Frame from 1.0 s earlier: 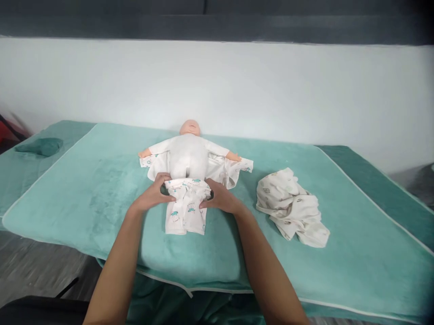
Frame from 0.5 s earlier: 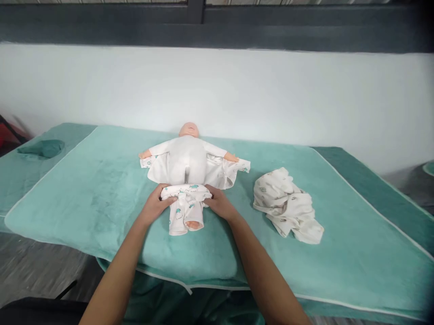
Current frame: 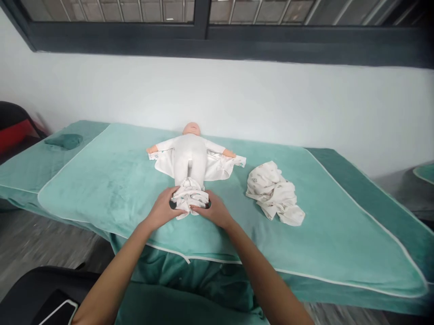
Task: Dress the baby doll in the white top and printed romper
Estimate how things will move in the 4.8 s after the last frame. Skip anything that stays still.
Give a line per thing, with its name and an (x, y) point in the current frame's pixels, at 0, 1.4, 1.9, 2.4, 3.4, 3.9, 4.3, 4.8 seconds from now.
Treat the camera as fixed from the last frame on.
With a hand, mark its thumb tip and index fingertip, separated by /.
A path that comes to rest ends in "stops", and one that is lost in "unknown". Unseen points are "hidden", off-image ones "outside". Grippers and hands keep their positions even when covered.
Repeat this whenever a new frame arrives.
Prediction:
baby doll: (191, 153) (191, 153) (191, 153) (191, 153) (172, 144) (139, 139) stops
teal-print baby pants: (189, 198) (175, 213) (169, 197) (158, 193) (148, 189) (148, 189) (150, 185) (173, 188)
teal-print baby shirt: (218, 165) (218, 165) (218, 165) (218, 165) (218, 165) (218, 165) (201, 168) (212, 164)
left hand: (185, 211)/(182, 189) (177, 181)/(168, 170) (172, 132)/(164, 132) (161, 165)/(159, 157) (166, 144)/(169, 147) (131, 144)/(134, 147) (145, 168)/(158, 162) (179, 167)/(186, 167)
right hand: (193, 210)/(196, 199) (222, 239)/(206, 223) (192, 180)/(208, 177) (159, 149)/(162, 149) (180, 125)/(191, 123) (151, 126)/(161, 122) (197, 146)/(203, 148) (204, 172)/(200, 172)

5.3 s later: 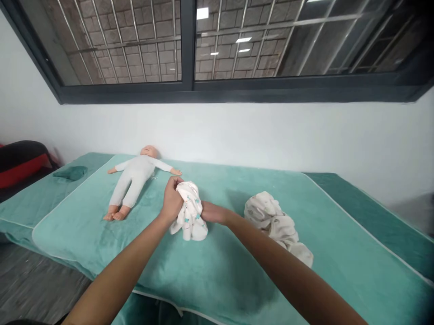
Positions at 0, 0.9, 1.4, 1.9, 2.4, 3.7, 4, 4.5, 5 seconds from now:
teal-print baby pants: (189, 213) (119, 256) outside hidden hidden hidden hidden hidden hidden
white long-sleeved baby top: (266, 212) (266, 212) (266, 212) (266, 212) (266, 213) (199, 224) (183, 226) (197, 235) (190, 234)
cream printed romper: (297, 248) (297, 248) (297, 248) (297, 248) (297, 248) (254, 254) (267, 256) (277, 251) (277, 250)
left hand: (186, 189)/(183, 184) (113, 256)/(110, 243) unknown
right hand: (191, 215)/(185, 212) (184, 200)/(183, 199) (190, 212)/(191, 213) (247, 280)/(244, 270) (263, 214)/(262, 215) (235, 251)/(225, 226) (267, 258)/(251, 248) (248, 243)/(246, 229) (189, 195)/(187, 187)

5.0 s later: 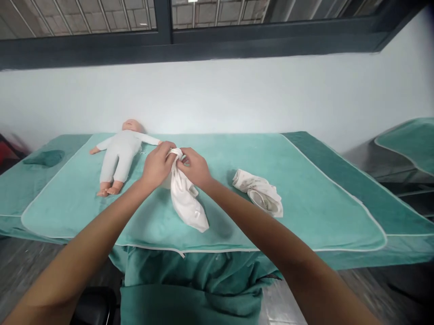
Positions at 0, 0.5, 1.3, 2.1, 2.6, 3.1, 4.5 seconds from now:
white long-sleeved baby top: (184, 194) (177, 162) (179, 166) (182, 181) (183, 173) (186, 171) (183, 168)
left hand: (172, 152)/(176, 149) (139, 151)/(147, 146) (128, 158)/(135, 152) (165, 171)/(169, 164) (170, 160)/(166, 150) (175, 159)/(169, 153) (167, 190)/(174, 184)
right hand: (179, 160)/(176, 154) (197, 140)/(191, 138) (225, 150)/(216, 149) (196, 166)/(192, 163) (197, 163)/(192, 151) (200, 159)/(195, 153) (203, 183)/(202, 184)

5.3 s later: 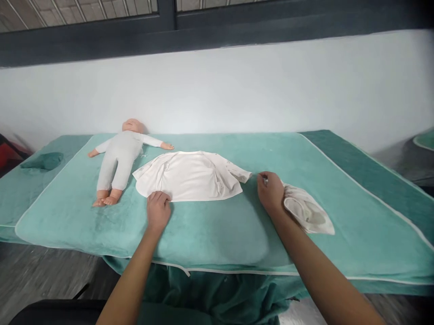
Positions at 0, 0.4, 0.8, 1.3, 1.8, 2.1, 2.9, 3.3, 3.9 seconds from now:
white long-sleeved baby top: (191, 177) (190, 177) (191, 177) (191, 177) (187, 179) (190, 177) (183, 179) (182, 179) (156, 181)
cream printed romper: (305, 209) (293, 206) stops
right hand: (257, 176)/(256, 177) (241, 170)/(246, 168) (253, 171)/(254, 160) (235, 174)/(230, 169) (236, 170)/(232, 166) (175, 171)/(173, 166) (195, 169)/(201, 161) (197, 170)/(197, 162) (196, 167)/(196, 158)

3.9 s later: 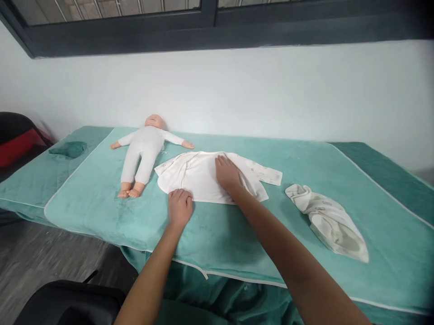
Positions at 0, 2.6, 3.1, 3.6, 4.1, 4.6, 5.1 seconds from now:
baby doll: (146, 145) (210, 171) (215, 175) (221, 178) (221, 176) (222, 177) (221, 173)
white long-sleeved baby top: (209, 178) (209, 178) (209, 178) (191, 183) stops
left hand: (187, 196)/(192, 200) (202, 173)/(201, 167) unknown
right hand: (219, 167)/(218, 158) (215, 143)/(224, 137) (181, 156)/(185, 151) (184, 151)/(191, 150) (182, 155)/(188, 155) (186, 160)/(193, 158) (196, 153)/(192, 154)

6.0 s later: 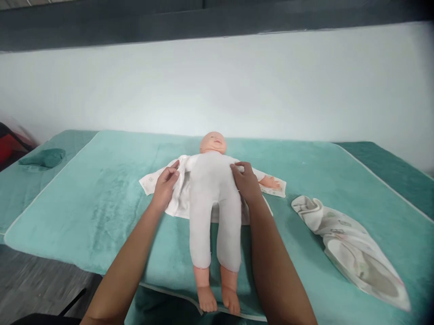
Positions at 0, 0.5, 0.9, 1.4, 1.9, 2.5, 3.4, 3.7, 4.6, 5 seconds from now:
baby doll: (214, 184) (203, 186) (202, 186) (201, 187) (201, 187) (201, 187) (198, 184) (196, 184) (200, 187) (197, 185)
white long-sleeved baby top: (180, 192) (176, 193) (187, 187) (193, 188) (184, 184) (186, 186) (188, 182) (188, 182) (230, 201) (227, 199)
left hand: (179, 172)/(178, 177) (191, 167)/(190, 173) (178, 183)/(175, 178) (186, 203)/(189, 197) (136, 179)/(138, 169) (124, 186)/(128, 175) (125, 184)/(129, 174) (127, 184)/(131, 171) (235, 174)/(243, 169) (230, 164)/(236, 160)
right hand: (232, 165)/(235, 165) (219, 169)/(221, 163) (219, 169)/(221, 162) (220, 169)/(221, 161) (220, 169)/(221, 161) (186, 154)/(187, 151) (257, 164)/(255, 161) (260, 172)/(259, 167) (247, 168)/(240, 168) (238, 178)/(242, 178)

